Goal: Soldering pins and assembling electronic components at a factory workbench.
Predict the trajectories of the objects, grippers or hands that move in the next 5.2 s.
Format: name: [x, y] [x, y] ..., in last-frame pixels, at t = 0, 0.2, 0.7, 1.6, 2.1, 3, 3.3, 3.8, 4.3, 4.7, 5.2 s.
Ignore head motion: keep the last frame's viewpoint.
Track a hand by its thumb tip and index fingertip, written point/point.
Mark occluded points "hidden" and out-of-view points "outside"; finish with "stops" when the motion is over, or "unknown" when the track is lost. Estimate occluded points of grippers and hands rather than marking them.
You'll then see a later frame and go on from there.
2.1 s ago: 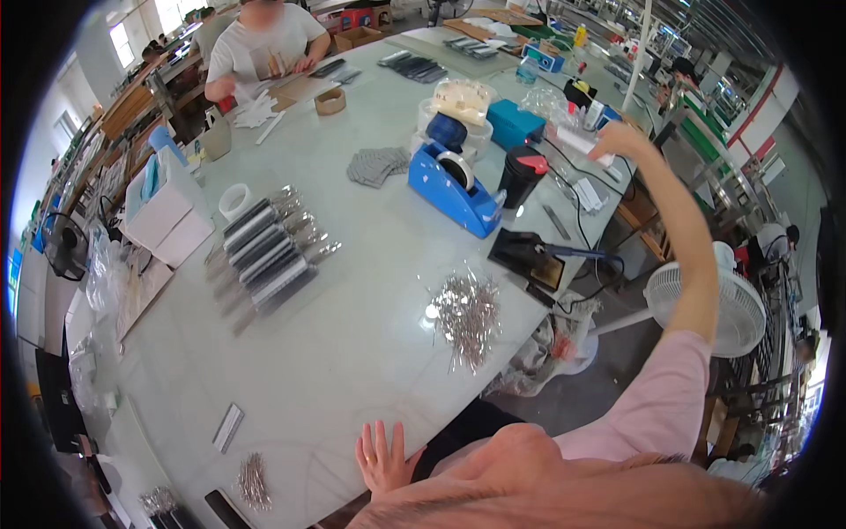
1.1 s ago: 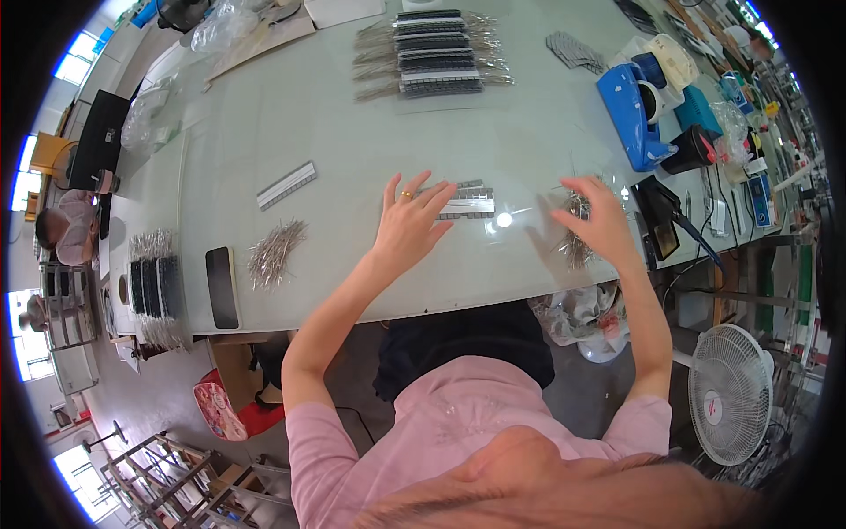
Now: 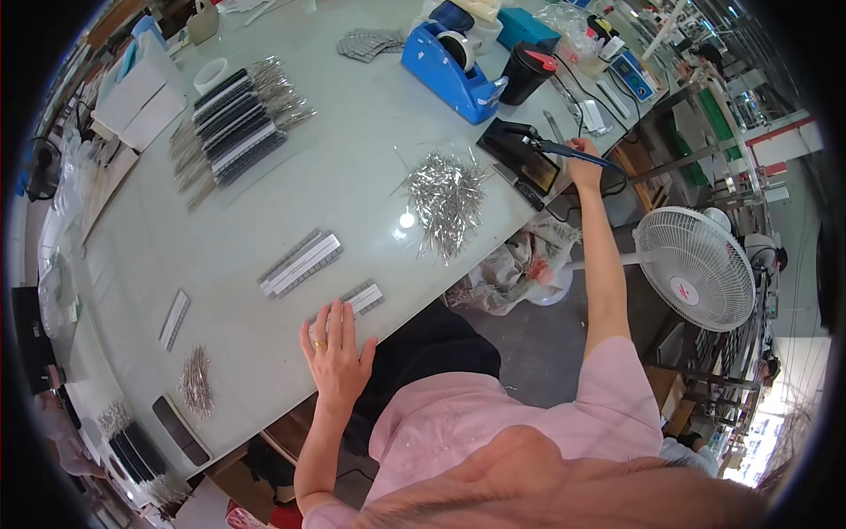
flat blade knife with black handle: [521, 189] [521, 189] [510, 177] [362, 271] [360, 269] [363, 280] [368, 286] [378, 283] [395, 321] [400, 340] [493, 283]
left hand: [370, 339]/[346, 304] [365, 346]/[342, 312] [380, 346]/[358, 311] [390, 346]/[367, 311] [391, 350]/[368, 312] unknown
right hand: [570, 139]/[574, 141] [545, 162]/[551, 163] [520, 187]/[527, 178] [369, 282]/[370, 265] [367, 284]/[367, 266] [374, 306]/[368, 272] [376, 304]/[374, 274] [386, 305]/[377, 275] [387, 306]/[383, 304] [391, 316]/[395, 316] [476, 272]/[479, 268]

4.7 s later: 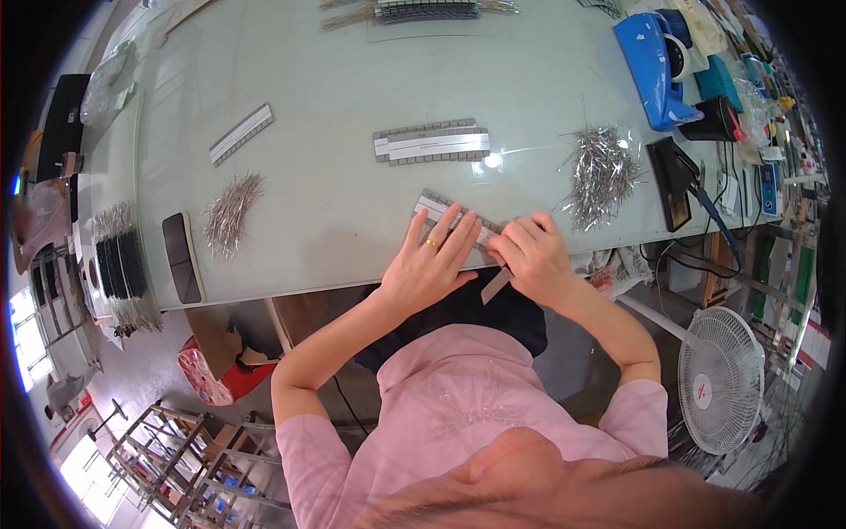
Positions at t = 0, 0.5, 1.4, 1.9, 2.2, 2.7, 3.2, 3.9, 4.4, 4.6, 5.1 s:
flat blade knife with black handle: [501, 280] [602, 280] [596, 253] [507, 249] [558, 245] [474, 204] [434, 178] [604, 201] [595, 241] [590, 261] [576, 306]
blue soldering iron: [707, 205] [707, 205] [707, 205] [707, 205] [707, 205] [707, 205] [707, 205] [707, 205] [712, 221] [732, 258] [595, 285]
left hand: [470, 274]/[475, 225] [468, 265]/[468, 215] [477, 283]/[478, 242] [478, 284]/[476, 242] [482, 287]/[481, 243] [483, 292]/[490, 252] [490, 292]/[497, 251] [481, 274]/[472, 228] [477, 272]/[483, 227] stops
right hand: [495, 249]/[499, 252] [586, 259]/[592, 257] [592, 261]/[604, 231] [510, 267]/[514, 238] [562, 259]/[562, 244] [484, 211]/[469, 206] [457, 167]/[455, 166] [605, 210]/[605, 200] [708, 201]/[701, 199] [733, 240]/[728, 241] [560, 273]/[577, 260]

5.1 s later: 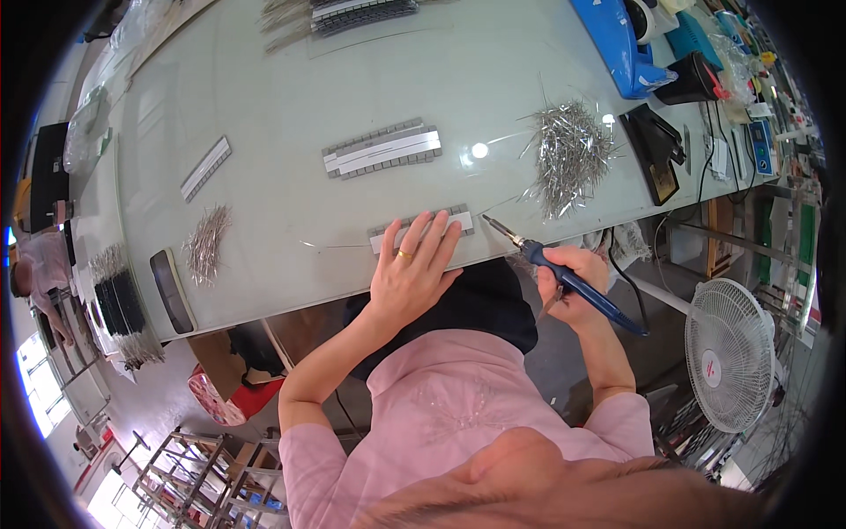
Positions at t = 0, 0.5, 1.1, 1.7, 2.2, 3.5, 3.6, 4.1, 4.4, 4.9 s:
grey segmented solar cell strip: [422, 229] [422, 229] [422, 229] [422, 229] [422, 229] [450, 230] [457, 233] [447, 228] stops
white paper strip: [422, 231] [422, 231] [422, 231] [422, 231] [422, 231] [446, 233] [456, 232] [445, 221] [445, 227] [441, 230]
flat blade knife with black handle: [553, 300] [540, 307] [521, 328] [523, 325] [524, 322] [501, 247] [469, 234] [523, 203] [509, 185] [506, 187]
blue soldering iron: [568, 278] [558, 282] [536, 310] [539, 305] [542, 301] [698, 173] stops
right hand: [533, 266]/[549, 251] [528, 268]/[539, 255] [516, 290]/[520, 279] unknown

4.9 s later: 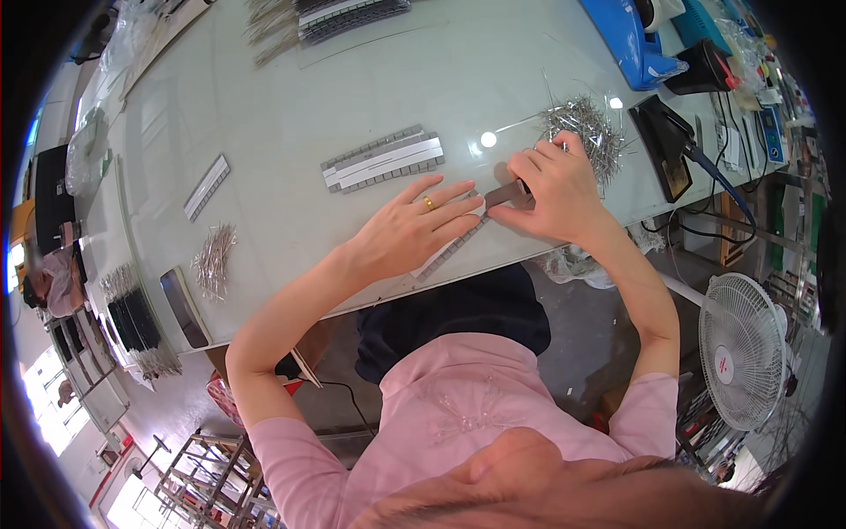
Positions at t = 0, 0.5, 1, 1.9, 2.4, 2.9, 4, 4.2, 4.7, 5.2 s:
grey segmented solar cell strip: [452, 242] [454, 241] [454, 242] [456, 237] [453, 237] [445, 232] [455, 217] [447, 217] stops
white paper strip: [448, 238] [449, 237] [449, 239] hidden hidden hidden [457, 219] [449, 223] [448, 226] [451, 230]
flat blade knife with black handle: [513, 192] [512, 208] [502, 249] [485, 333] [479, 359] [625, 274] [613, 261] [613, 261] [618, 264] [561, 256]
metal tweezers: [698, 131] [698, 131] [698, 131] [466, 281] [452, 302] [701, 133] stops
left hand: [445, 231]/[474, 216] [449, 230]/[473, 215] [447, 231]/[476, 212] [445, 229]/[481, 206] [445, 228]/[481, 204] [438, 230]/[472, 207] [450, 234]/[438, 216] [445, 235]/[436, 217] [443, 235]/[437, 219] [443, 238]/[440, 223]
right hand: [498, 204]/[520, 178] [492, 222]/[523, 196] [500, 227]/[497, 218] [490, 305]/[484, 294] [485, 330]/[478, 321] [608, 250]/[608, 255] [640, 209]/[642, 215] [639, 207]/[650, 210] [647, 215]/[654, 216] [546, 241]/[564, 233]

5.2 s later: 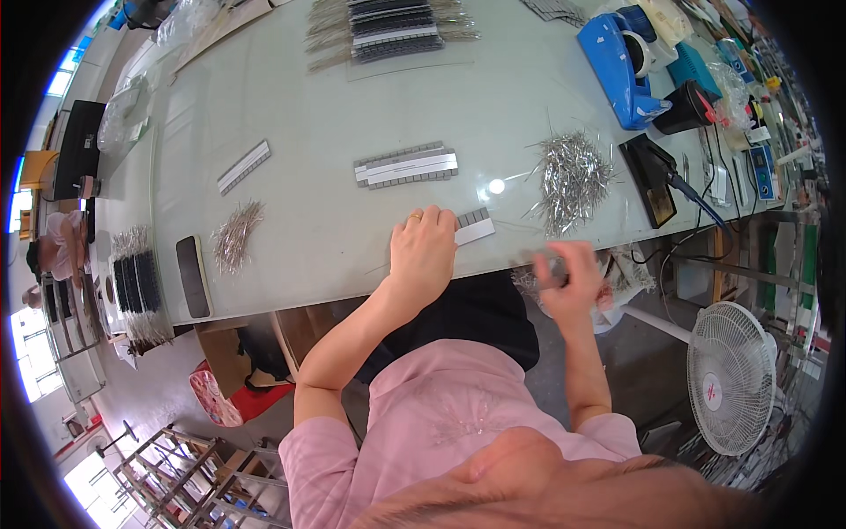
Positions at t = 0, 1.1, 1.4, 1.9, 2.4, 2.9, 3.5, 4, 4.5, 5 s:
grey segmented solar cell strip: [451, 231] [479, 221] [476, 260] [472, 244] [474, 248] [491, 276] [480, 254] [490, 257] [494, 259] [483, 264]
white paper strip: [457, 235] [292, 167] stops
flat blade knife with black handle: [553, 267] [539, 225] [553, 219] [565, 262] [554, 305] [586, 246] [585, 317] [512, 357] [564, 253] [546, 297]
left hand: [449, 245]/[448, 230] [490, 226]/[497, 202] [502, 241]/[508, 233] [499, 246]/[502, 246] [492, 251]/[494, 245] [496, 264]/[503, 263] [492, 254]/[491, 246] [486, 260]/[481, 258] stops
right hand: [540, 254]/[556, 245] [526, 231]/[522, 218] [524, 226]/[525, 224] [530, 237]/[525, 227] [535, 255]/[520, 261] [539, 248]/[543, 243] [538, 273]/[537, 269] [512, 291]/[499, 301] [511, 302]/[547, 237] [497, 277]/[507, 266]

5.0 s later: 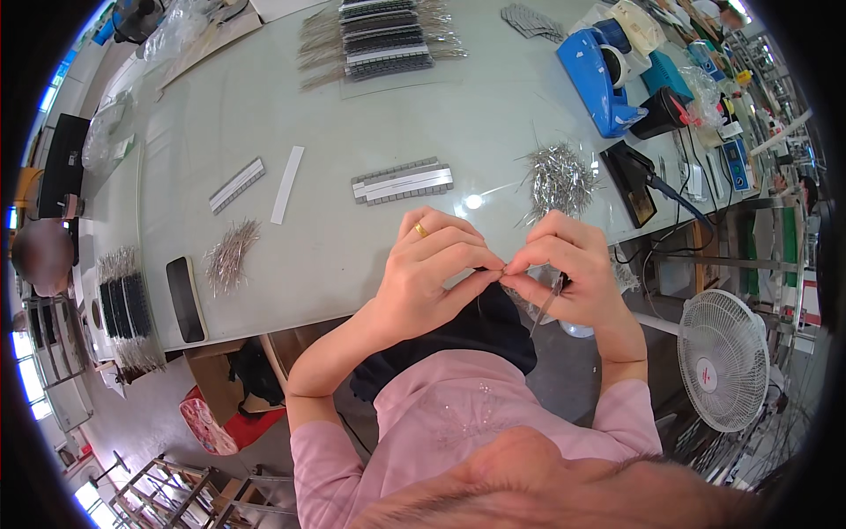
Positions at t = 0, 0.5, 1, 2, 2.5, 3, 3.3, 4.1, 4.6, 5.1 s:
grey segmented solar cell strip: [489, 270] hidden hidden hidden [391, 276] [348, 303] [331, 286] [396, 230] [388, 267] [398, 275]
flat blade knife with black handle: [551, 295] [538, 308] [541, 305] [540, 310] [484, 190] [286, 187] [283, 194] [424, 201] [421, 226] [461, 237]
left hand: [491, 272]/[492, 266] [490, 270]/[491, 265] [488, 267]/[496, 266] [480, 262]/[489, 263] [404, 276]/[406, 267] [342, 293]/[346, 286] [309, 268]/[319, 263] [326, 242]/[322, 217] [386, 263]/[381, 253] [399, 271]/[402, 264]
right hand: [504, 281]/[514, 269] [501, 275]/[517, 269] [504, 275]/[518, 268] [525, 272]/[521, 264] [445, 197]/[452, 198] [282, 215]/[295, 211] [281, 211]/[288, 206] [392, 217]/[397, 228] [389, 237]/[396, 262] [421, 264]/[420, 252]

